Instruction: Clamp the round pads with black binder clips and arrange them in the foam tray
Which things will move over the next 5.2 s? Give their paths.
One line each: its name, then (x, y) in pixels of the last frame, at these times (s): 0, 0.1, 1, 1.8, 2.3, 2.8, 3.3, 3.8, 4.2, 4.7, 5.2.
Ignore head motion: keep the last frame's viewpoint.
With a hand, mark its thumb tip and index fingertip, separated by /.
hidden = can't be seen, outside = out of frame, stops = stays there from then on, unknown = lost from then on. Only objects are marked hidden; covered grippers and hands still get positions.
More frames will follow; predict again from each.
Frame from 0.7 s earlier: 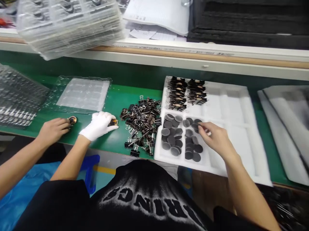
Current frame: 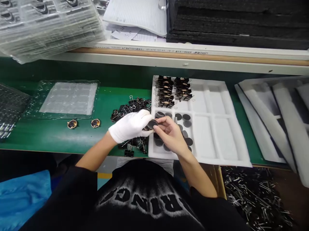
gold watch case: (151, 125) (152, 126) (163, 133) (159, 139) (165, 134) (177, 125) (162, 131) (161, 139) (170, 125) (166, 125) (174, 142)
dark round pad: (153, 124) (153, 125) (163, 132) (159, 140) (163, 136) (176, 126) (160, 132) (161, 139) (169, 126) (165, 125) (170, 140)
black binder clip: hidden hidden (143, 117) (155, 130) (158, 134) (173, 121) (167, 127) (166, 139) (179, 122) (173, 124) (179, 142)
black binder clip: hidden hidden hidden hidden hidden hidden (138, 104) (153, 131) (158, 125) (159, 126) (167, 141)
left hand: (152, 128)/(151, 121) (154, 129)/(156, 120) (141, 113)/(133, 118) (153, 134)/(137, 135) (149, 135)/(133, 136) unknown
right hand: (154, 126)/(156, 123) (154, 126)/(158, 120) (165, 132)/(163, 129) (159, 142)/(156, 138) (163, 134)/(160, 132) (173, 128)/(172, 123) (159, 134)/(157, 122) (151, 147)/(152, 136) (169, 125)/(172, 122) (162, 125)/(165, 122) (179, 132)/(165, 131)

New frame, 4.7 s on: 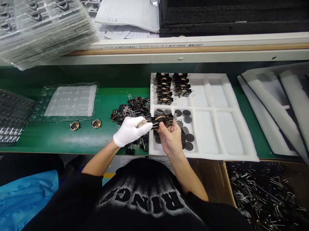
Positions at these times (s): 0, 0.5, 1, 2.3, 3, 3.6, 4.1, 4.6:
gold watch case: (162, 121) (170, 137) (195, 94) (183, 98) stops
gold watch case: (97, 124) (97, 124) (97, 124) (95, 125) (128, 120) (158, 132) (162, 138) (165, 137)
dark round pad: (162, 122) (168, 136) (195, 94) hidden hidden hidden hidden hidden
dark round pad: hidden hidden hidden (179, 125) (183, 122) (159, 132) (163, 138) (166, 138)
black binder clip: (169, 120) (176, 137) (202, 94) (189, 98) stops
black binder clip: (155, 122) (162, 137) (188, 94) (177, 98) stops
left hand: (151, 124)/(140, 130) (153, 132)/(151, 130) (139, 126)/(142, 119) (98, 129)/(97, 118) (131, 124)/(129, 104) (160, 136)/(161, 122) (131, 111)/(130, 114) (151, 121)/(147, 115)
right hand: (159, 121)/(163, 119) (176, 128)/(163, 128) (192, 97)/(191, 92) (183, 129)/(181, 123) (183, 123)/(183, 118) (159, 129)/(157, 129) (161, 138)/(161, 135) (165, 137)/(164, 134)

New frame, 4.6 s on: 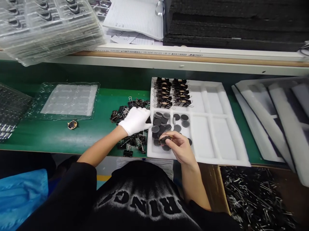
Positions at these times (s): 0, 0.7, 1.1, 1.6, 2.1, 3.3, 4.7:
gold watch case: (166, 139) (161, 136) (166, 128) (164, 122) (173, 123) (162, 129) (167, 131)
dark round pad: (166, 141) (161, 137) (166, 129) (164, 123) (174, 124) (162, 130) (166, 130)
black binder clip: (148, 119) (158, 127) (155, 122) (157, 124) (168, 128) (164, 136) hidden
black binder clip: hidden hidden hidden hidden (139, 107) (157, 121) (159, 130)
left hand: (151, 123)/(147, 117) (156, 128)/(148, 130) (153, 128)/(144, 132) (155, 131)/(150, 137) (140, 111)/(139, 111) (155, 127)/(144, 130) (157, 124)/(152, 135)
right hand: (164, 139)/(163, 136) (159, 136)/(158, 133) (167, 126)/(166, 124) (165, 121)/(163, 119) (177, 120)/(172, 121) (161, 127)/(157, 126) (167, 130)/(161, 128)

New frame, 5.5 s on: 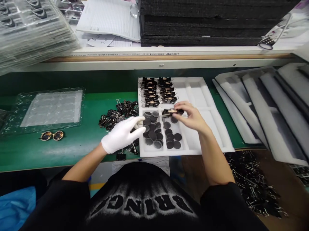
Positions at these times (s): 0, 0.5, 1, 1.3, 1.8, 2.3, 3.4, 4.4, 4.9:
gold watch case: (173, 112) (169, 103) stops
gold watch case: (58, 135) (58, 135) (58, 135) (58, 135) (57, 138) (79, 137) (87, 127) stops
gold watch case: (46, 136) (46, 136) (46, 136) (46, 136) (41, 141) (66, 138) (111, 135) (132, 140) (142, 136)
dark round pad: (173, 113) (169, 104) (168, 105) (169, 104) hidden hidden hidden hidden hidden
dark round pad: hidden hidden hidden hidden hidden (169, 136) (130, 136) (135, 140) (144, 137)
black binder clip: (180, 112) (174, 103) stops
black binder clip: (166, 114) (164, 104) stops
left hand: (144, 129)/(146, 119) (127, 131)/(130, 128) (90, 128)/(94, 123) (95, 130)/(99, 124) (51, 137)/(39, 135) (82, 135)/(73, 131) (118, 137)/(101, 121) (134, 143)/(135, 141) (119, 118)/(113, 122)
right hand: (171, 116)/(171, 112) (169, 106)/(170, 102) (171, 104)/(171, 103) (171, 105)/(171, 102) (177, 118)/(177, 115) (169, 139)/(167, 130) (136, 139)/(131, 138) (135, 145)/(135, 138) (143, 139)/(144, 133)

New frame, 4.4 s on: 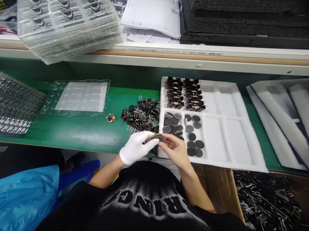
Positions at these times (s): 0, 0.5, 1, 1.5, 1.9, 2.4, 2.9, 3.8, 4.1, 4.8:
gold watch case: (157, 138) (169, 135) (167, 133) (173, 141) (175, 146) (172, 142) (178, 133) (202, 132) (192, 135) (164, 128)
dark round pad: (158, 139) (168, 137) (165, 135) (170, 142) (172, 147) (169, 144) (174, 135) (198, 133) (189, 136) (159, 128)
black binder clip: hidden (142, 115) (150, 117) (162, 135) (164, 140) (160, 138) (162, 134) (194, 139) (185, 141) (152, 128)
left hand: (157, 141)/(158, 140) (141, 114)/(134, 116) (147, 108)/(145, 116) (160, 143)/(147, 135) (165, 149)/(146, 141) (159, 146)/(147, 141) (154, 137)/(146, 140) (138, 104)/(134, 104) (141, 104)/(136, 109) (150, 110)/(152, 107)
right hand: (158, 143)/(158, 136) (168, 138)/(168, 133) (164, 138)/(164, 132) (168, 146)/(166, 141) (173, 151)/(168, 144) (168, 147)/(164, 142) (174, 137)/(171, 131) (202, 130)/(193, 132) (192, 131)/(184, 134) (156, 126)/(152, 128)

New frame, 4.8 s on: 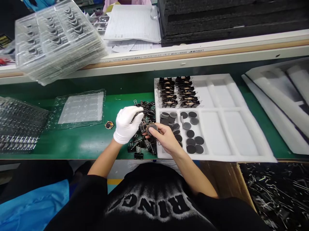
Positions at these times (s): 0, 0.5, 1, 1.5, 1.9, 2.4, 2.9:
gold watch case: (152, 130) (152, 129) (151, 124) (156, 132) (164, 129) (164, 131) (164, 133)
dark round pad: (153, 130) (152, 129) (152, 123) (157, 133) (165, 129) (164, 131) (165, 134)
black binder clip: (145, 130) (155, 136) (145, 121) hidden hidden hidden hidden
black binder clip: hidden hidden hidden (150, 117) (158, 122) (156, 127) (158, 130)
left hand: (141, 114)/(143, 110) (142, 115)/(143, 114) (126, 104)/(130, 103) (151, 121)/(150, 108) (156, 125)/(148, 129) (153, 129)/(137, 131) (156, 133)/(139, 132)
right hand: (148, 128)/(146, 130) (148, 125)/(147, 130) (147, 124)/(146, 127) (153, 134)/(151, 132) (160, 130)/(158, 128) (157, 135)/(161, 134) (157, 137)/(167, 140)

